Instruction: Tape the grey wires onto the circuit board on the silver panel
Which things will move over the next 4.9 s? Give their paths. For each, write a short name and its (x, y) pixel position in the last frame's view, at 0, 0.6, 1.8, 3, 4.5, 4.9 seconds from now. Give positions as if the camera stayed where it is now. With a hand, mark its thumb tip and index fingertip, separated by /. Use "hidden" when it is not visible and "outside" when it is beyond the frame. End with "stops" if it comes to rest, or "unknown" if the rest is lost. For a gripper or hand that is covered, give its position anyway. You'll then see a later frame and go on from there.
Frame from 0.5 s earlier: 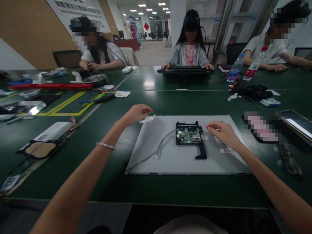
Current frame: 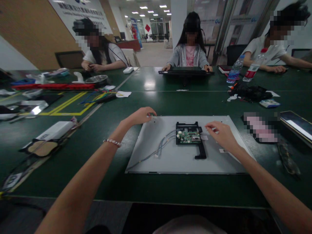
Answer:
long strip of grey tape: (150, 118) (148, 115) (166, 143) (164, 144) (163, 141) (165, 143)
left hand: (150, 118)/(156, 116) (147, 113)/(150, 114) (160, 135)/(162, 136) (164, 143)/(163, 140) (162, 140)/(161, 136) (161, 136)/(161, 130)
right hand: (209, 129)/(205, 129) (207, 130)/(203, 130) (179, 148)/(170, 144) (168, 161)/(165, 157) (209, 204)/(165, 181) (244, 152)/(244, 140)

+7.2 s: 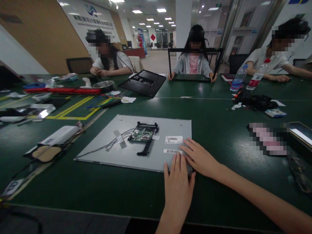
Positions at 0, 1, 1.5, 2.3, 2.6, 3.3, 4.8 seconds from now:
silver panel: (146, 142) (135, 139) stops
small piece of white tape: (156, 138) (156, 138) (156, 138) (143, 135) (143, 134) (141, 134) hidden
left hand: (188, 172)/(186, 156) (160, 162)/(156, 147) (143, 143)/(141, 133) (141, 137)/(143, 137) (141, 134)/(144, 134) (141, 134)/(141, 132) (137, 133)/(137, 127)
right hand: (187, 156)/(180, 148) (166, 153)/(162, 145) stops

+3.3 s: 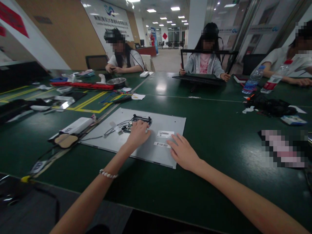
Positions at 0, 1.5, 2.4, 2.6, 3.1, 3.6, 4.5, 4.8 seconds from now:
long strip of grey tape: (116, 128) (116, 128) (116, 128) (116, 128) (114, 128) (113, 127) (141, 108) (141, 108)
small piece of white tape: (148, 130) hidden hidden (146, 111) stops
left hand: (148, 130)/(148, 128) (144, 128)/(145, 123) (145, 127)/(145, 127) (144, 112)/(143, 112) (140, 108)/(139, 107) (113, 123)/(113, 120) (137, 107)/(137, 105) (146, 112)/(148, 110)

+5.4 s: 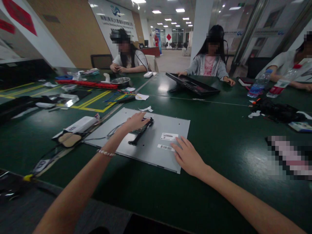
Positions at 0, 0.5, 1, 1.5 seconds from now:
green circuit board in black bracket with grey wires: (139, 126) (137, 125) (134, 125) (131, 124)
left hand: (149, 120)/(147, 114) (143, 129)/(141, 122) (150, 140)/(149, 129) (136, 129)/(136, 123)
right hand: (175, 154)/(171, 145) (174, 156)/(172, 145) (169, 163)/(170, 146) (170, 162)/(170, 146)

